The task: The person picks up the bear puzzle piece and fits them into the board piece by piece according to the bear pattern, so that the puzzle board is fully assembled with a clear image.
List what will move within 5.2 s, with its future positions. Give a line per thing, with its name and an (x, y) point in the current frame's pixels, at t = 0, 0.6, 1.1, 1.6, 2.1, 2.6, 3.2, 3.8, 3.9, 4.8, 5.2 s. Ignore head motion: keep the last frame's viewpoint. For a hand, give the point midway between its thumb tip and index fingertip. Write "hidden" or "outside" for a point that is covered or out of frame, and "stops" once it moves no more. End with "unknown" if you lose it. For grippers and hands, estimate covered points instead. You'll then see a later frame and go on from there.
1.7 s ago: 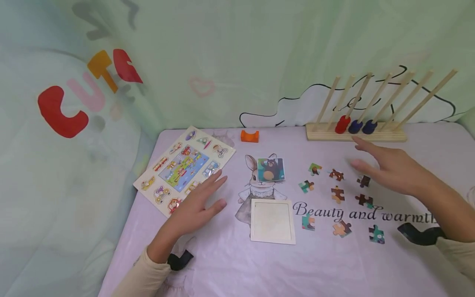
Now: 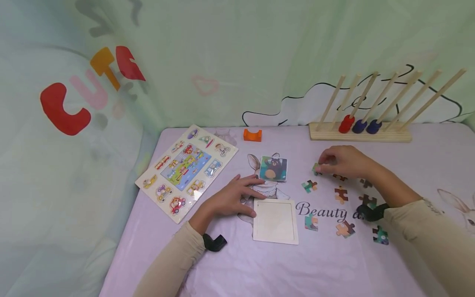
square wooden puzzle tray: (275, 221) (276, 214) (276, 210) (275, 204) stops
light green corner jigsaw piece: (317, 168) (317, 168) (317, 168) (317, 167) (316, 166) (300, 173) (278, 187) (270, 191) (268, 190) (263, 195) (263, 195)
left hand: (271, 206) (271, 199) (274, 202) (272, 197) (272, 193) stops
right hand: (327, 168) (329, 169) (329, 169) (330, 167) (330, 166) (311, 172) (290, 183) (283, 186) (282, 187) (277, 191) (277, 190)

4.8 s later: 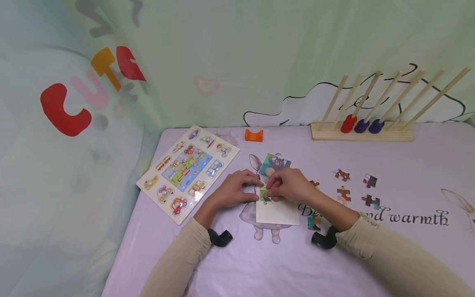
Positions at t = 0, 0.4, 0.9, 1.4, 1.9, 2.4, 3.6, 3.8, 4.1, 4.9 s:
right hand: (279, 191) (279, 190) (285, 184) (281, 196) (281, 196) (281, 196) (281, 196) (283, 192) (290, 186) (319, 179)

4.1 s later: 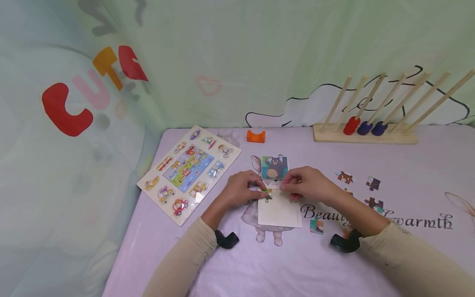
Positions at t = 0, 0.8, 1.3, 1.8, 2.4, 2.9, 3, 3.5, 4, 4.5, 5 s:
right hand: (292, 188) (322, 181) (325, 185) (324, 186) (323, 187) (324, 188) (324, 188) (326, 185) (338, 179) (352, 176) (355, 176)

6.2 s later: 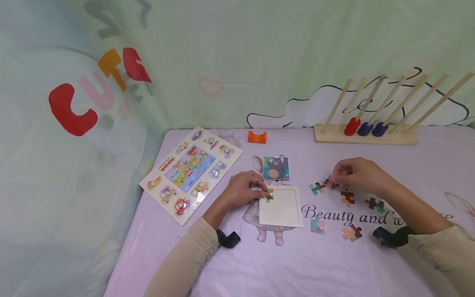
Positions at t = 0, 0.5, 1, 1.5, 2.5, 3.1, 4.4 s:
brown bear-face jigsaw piece: (331, 182) (318, 186) (305, 187) (296, 189) (279, 194) stops
right hand: (341, 179) (327, 182) (317, 184) (309, 186) (294, 190) (292, 190) (299, 192)

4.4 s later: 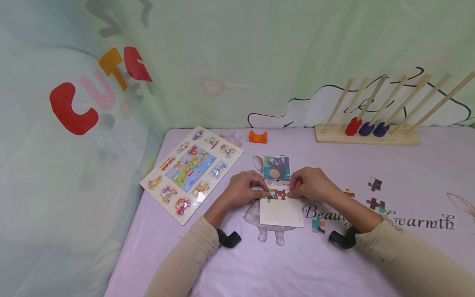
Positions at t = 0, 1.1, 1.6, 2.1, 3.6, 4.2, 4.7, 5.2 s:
dark purple corner jigsaw piece: (376, 184) (376, 184) (376, 184) (376, 184) (375, 184) (375, 183) (373, 183) (358, 181)
right hand: (300, 192) (299, 193) (298, 195) (308, 188) (387, 182) (388, 184) (385, 180) (365, 177)

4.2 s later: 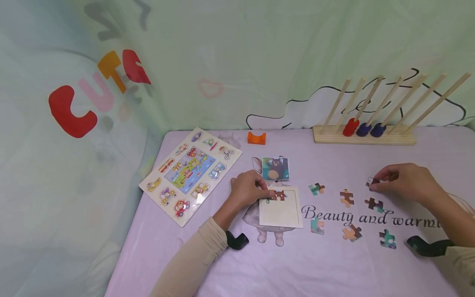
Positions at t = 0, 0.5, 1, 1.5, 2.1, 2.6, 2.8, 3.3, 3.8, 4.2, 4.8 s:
dark purple corner jigsaw piece: (373, 183) (371, 183) (356, 181) (334, 183) (311, 188) (294, 196) stops
left hand: (280, 193) (280, 192) (280, 193) (280, 193) (280, 192) (280, 193) (280, 192) (279, 192) (279, 193) (280, 193) (290, 190)
right hand: (385, 184) (383, 179) (363, 177) (344, 179) (321, 185) (305, 191) (302, 192) (300, 193) (300, 193) (301, 193) (305, 197)

